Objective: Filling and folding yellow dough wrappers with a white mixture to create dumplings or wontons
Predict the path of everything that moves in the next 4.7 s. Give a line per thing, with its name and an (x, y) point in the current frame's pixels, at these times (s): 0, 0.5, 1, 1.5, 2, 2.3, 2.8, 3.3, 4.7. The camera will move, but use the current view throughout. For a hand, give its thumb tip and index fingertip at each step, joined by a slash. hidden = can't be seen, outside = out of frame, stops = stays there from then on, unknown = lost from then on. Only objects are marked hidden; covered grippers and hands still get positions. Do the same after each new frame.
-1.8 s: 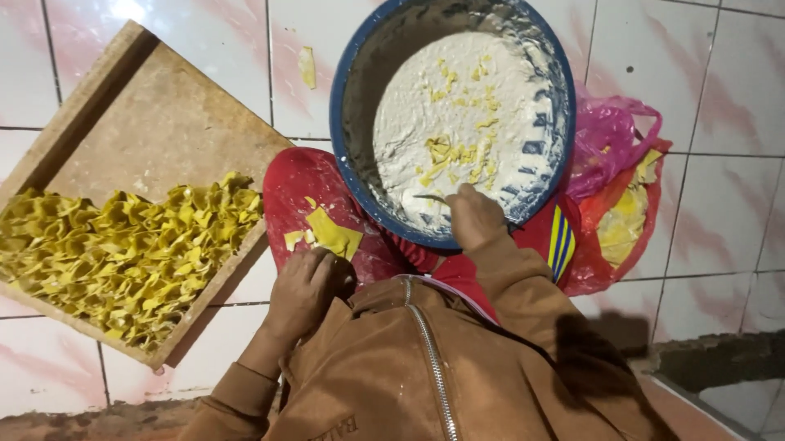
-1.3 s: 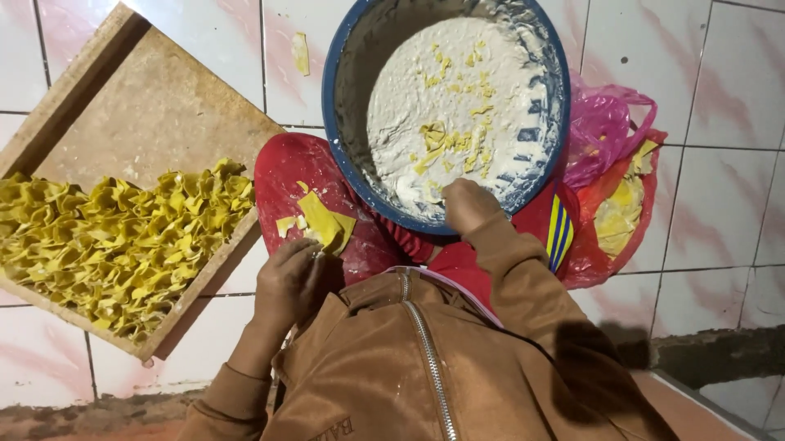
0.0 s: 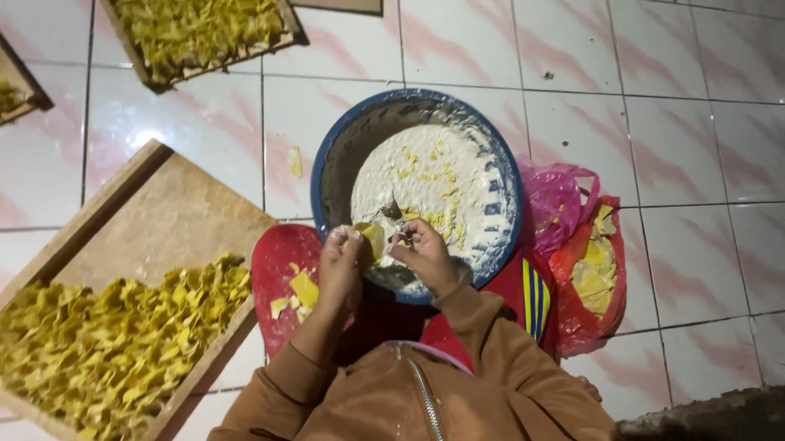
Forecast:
metal fork: (397, 220) (402, 213) (413, 208) (385, 237) (394, 240) (401, 243) (409, 241) stops
yellow dough wrapper: (368, 241) (384, 230) (393, 242) (353, 230) (373, 239) (382, 248) (382, 249) (387, 253) (391, 252)
left hand: (357, 233)/(354, 230) (367, 228)/(369, 232) (380, 231)/(384, 242) (336, 231)/(346, 222) (367, 230)/(377, 223) (373, 247)/(380, 261) (372, 245)/(381, 241) (377, 252)/(378, 245) (385, 252)/(380, 245)
right hand: (387, 250)/(399, 230) (399, 242)/(406, 223) (412, 223)/(415, 215) (401, 242)/(394, 236) (392, 240)/(393, 234) (394, 247)/(395, 235) (402, 238)/(403, 232) (405, 237)/(401, 230) (400, 247)/(399, 242)

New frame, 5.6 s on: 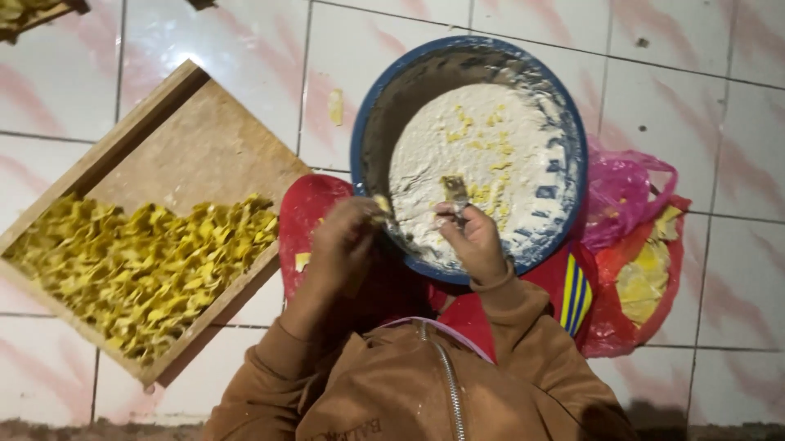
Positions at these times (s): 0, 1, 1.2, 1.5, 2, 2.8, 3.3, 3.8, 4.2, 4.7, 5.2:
metal fork: (457, 202) (438, 214) (436, 214) (421, 220) (433, 222) (441, 233) (452, 202) (456, 212) (445, 218) (441, 213) (417, 218)
yellow dough wrapper: (341, 244) (341, 244) (342, 252) (369, 252) (402, 236) (421, 233) (429, 223) (425, 217) (421, 219) (362, 200) (357, 197)
left hand: (377, 231)/(380, 217) (353, 291)/(354, 267) (351, 278)/(354, 269) (359, 249)/(356, 242) (390, 232)/(388, 222) (413, 242)/(422, 221) (399, 238)/(413, 212) (407, 222)/(409, 210) (406, 233)/(411, 218) (355, 208)/(351, 196) (341, 202)/(344, 208)
right hand: (440, 222)/(438, 207) (443, 229)/(440, 215) (441, 227)/(440, 213) (411, 244)/(412, 231) (411, 243)/(417, 230) (426, 241)/(427, 216) (441, 226)/(442, 221) (438, 227)/(438, 218) (425, 227)/(427, 221) (457, 227)/(451, 221) (434, 218)/(427, 216)

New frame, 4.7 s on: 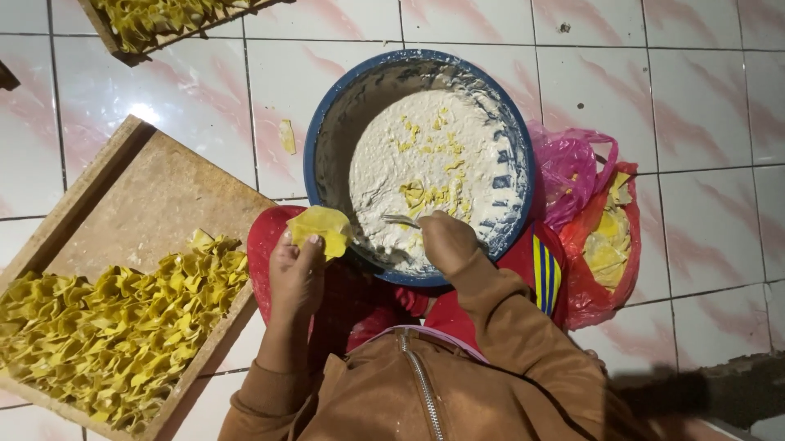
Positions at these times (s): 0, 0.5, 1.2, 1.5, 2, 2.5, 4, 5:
metal fork: (407, 222) (384, 231) (368, 231) (400, 226) (399, 227) (378, 238) (390, 244) (400, 224)
yellow dough wrapper: (320, 229) (314, 227) (331, 235) (298, 237) (308, 237) (342, 254) (364, 259) (375, 252)
left hand: (320, 236)/(313, 224) (305, 232)/(308, 237) (310, 238)/(318, 235) (268, 237)/(279, 246) (281, 234)/(287, 259) (321, 235)/(324, 252) (345, 240)/(365, 232) (365, 253)/(366, 240)
right hand: (425, 232)/(419, 228) (401, 228)/(394, 228) (399, 236)/(388, 229) (422, 231)/(416, 227) (418, 235)/(407, 230) (405, 232)/(396, 228) (386, 240)/(385, 242) (401, 242)/(396, 243)

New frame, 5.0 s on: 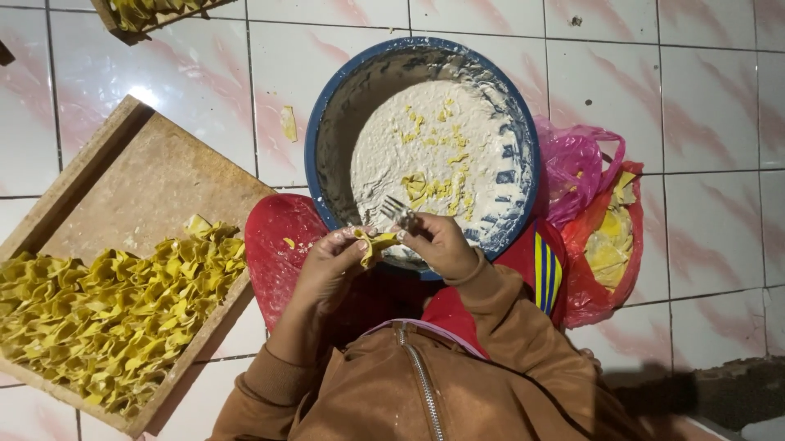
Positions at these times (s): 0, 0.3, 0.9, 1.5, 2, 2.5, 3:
metal fork: (402, 216) (406, 214) (398, 227) (389, 233) (401, 205) (417, 193) (415, 195)
yellow dough wrapper: (375, 244) (383, 242) (376, 238) (375, 244) (381, 247) (156, 241) hidden
left hand: (365, 244)/(367, 231) (372, 248)/(367, 236) (372, 242)/(366, 230) (375, 241)/(367, 235) (377, 259)/(372, 244) (168, 238)/(163, 239) (187, 232)/(177, 221)
right hand: (403, 234)/(397, 235) (404, 231)/(403, 242) (392, 237)/(391, 234) (390, 231)/(385, 231) (393, 230)/(390, 218) (411, 224)/(407, 212) (405, 220)/(403, 212)

